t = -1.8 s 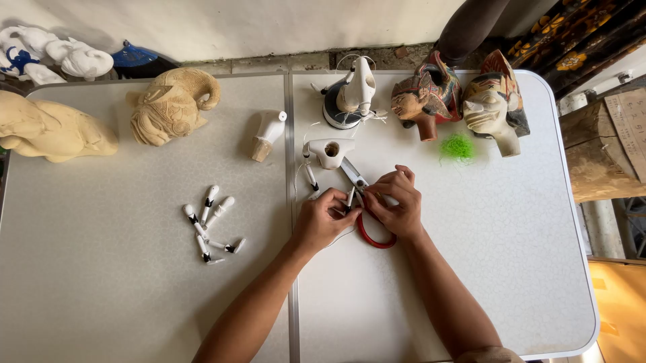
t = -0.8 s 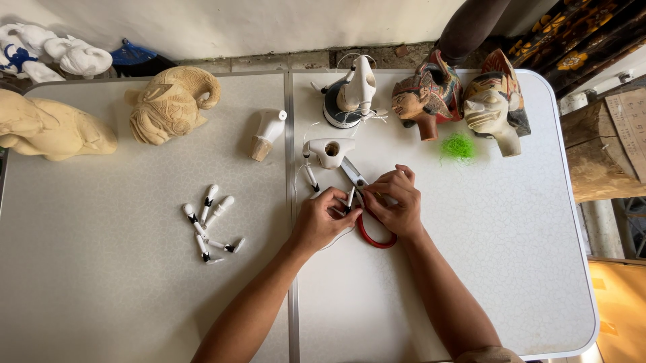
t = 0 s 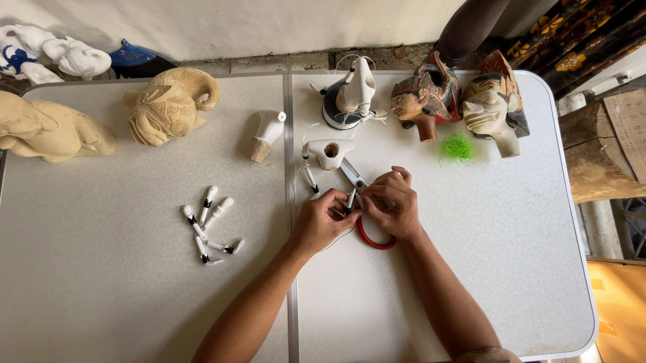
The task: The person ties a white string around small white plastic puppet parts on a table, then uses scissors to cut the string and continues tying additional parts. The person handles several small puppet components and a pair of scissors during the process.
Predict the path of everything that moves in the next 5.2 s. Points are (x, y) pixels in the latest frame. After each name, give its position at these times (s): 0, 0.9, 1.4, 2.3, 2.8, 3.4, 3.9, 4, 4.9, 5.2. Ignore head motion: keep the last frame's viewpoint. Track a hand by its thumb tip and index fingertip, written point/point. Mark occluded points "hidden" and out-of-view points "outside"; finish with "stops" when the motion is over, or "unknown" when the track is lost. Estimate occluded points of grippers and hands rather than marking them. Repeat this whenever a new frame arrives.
white puppet upper arm with black band: (350, 202) (352, 202) (353, 202) (353, 202) (354, 202) (353, 200) (355, 199) (356, 200) (352, 216) (351, 216)
left hand: (358, 215)/(348, 202) (360, 217)/(352, 203) (359, 216)/(350, 202) (359, 216)/(351, 202) (359, 217)/(352, 202) (358, 212)/(351, 200) (357, 206)/(356, 201) (358, 206)/(357, 200) (349, 201)/(348, 198) (347, 200)/(346, 194)
right hand: (360, 196)/(362, 194) (361, 197)/(362, 194) (362, 196)/(363, 194) (361, 197)/(362, 197) (363, 196)/(363, 194) (360, 195)/(361, 186) (360, 197)/(362, 189) (361, 199)/(363, 191) (354, 207)/(356, 199) (354, 207)/(356, 199)

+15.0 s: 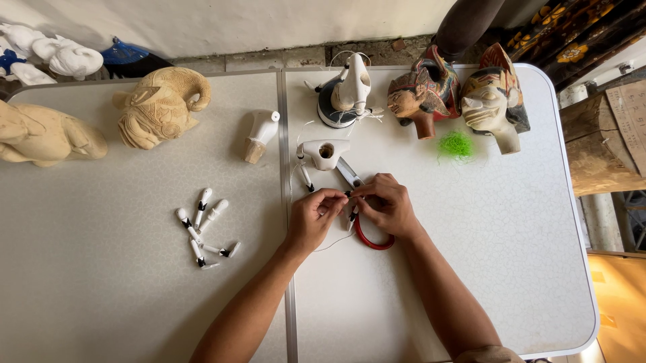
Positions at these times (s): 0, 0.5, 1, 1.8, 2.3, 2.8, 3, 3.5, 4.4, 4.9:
left hand: (345, 200)/(345, 197) (344, 198)/(344, 196) (342, 196)/(343, 195) (344, 198)/(344, 197) (345, 199)/(345, 198) (347, 199)/(345, 199) (344, 198)/(344, 199) (320, 204)/(327, 201) (335, 204)/(340, 197) (335, 197)/(340, 179)

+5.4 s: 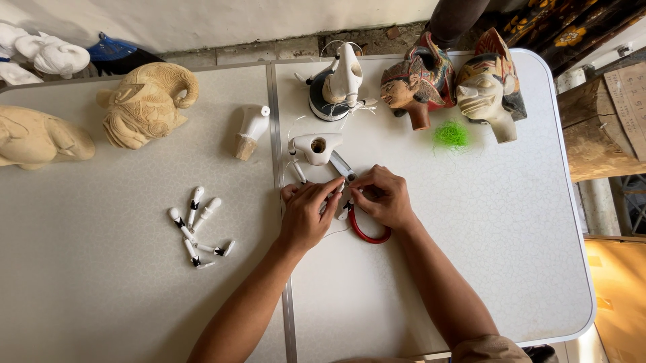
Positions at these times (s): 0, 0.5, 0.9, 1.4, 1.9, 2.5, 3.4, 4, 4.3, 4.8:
small white puppet forearm: (336, 191) (337, 192) (339, 191) (338, 190) (333, 196) (329, 198) (327, 204) (326, 209) stops
left hand: (339, 193)/(345, 176) (340, 195)/(346, 179) (341, 196)/(345, 181) (339, 194)/(343, 181) (342, 196)/(344, 185) (338, 197)/(338, 195) (348, 211)/(340, 180) (341, 197)/(349, 187) (337, 196)/(348, 187) (334, 194)/(344, 187)
right hand: (349, 191)/(352, 187) (348, 189)/(352, 186) (346, 190)/(351, 187) (348, 191)/(349, 184) (346, 196)/(346, 186) (342, 201)/(343, 190) (348, 199)/(347, 190) (346, 199)/(348, 191) (348, 204)/(352, 190) (351, 197)/(350, 188)

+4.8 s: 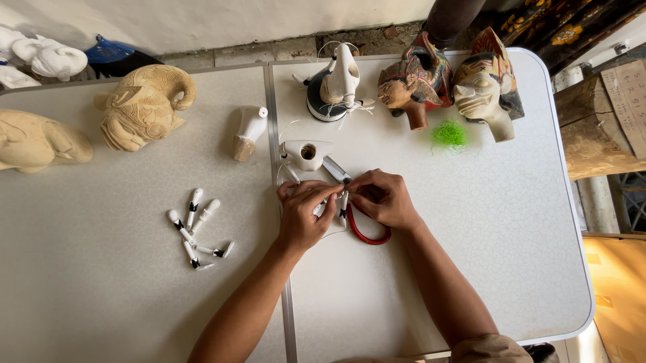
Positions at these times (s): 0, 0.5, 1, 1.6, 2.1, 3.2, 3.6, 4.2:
white puppet upper arm with black band: (343, 212) (338, 213) (336, 219) (334, 221) (327, 225) (327, 227) stops
right hand: (350, 197)/(349, 189) (344, 208)/(344, 202) (341, 207)/(343, 203) (340, 203)/(344, 197) (351, 193)/(347, 196) (363, 169)/(354, 168) (347, 145)/(345, 117) (359, 128)/(362, 104)

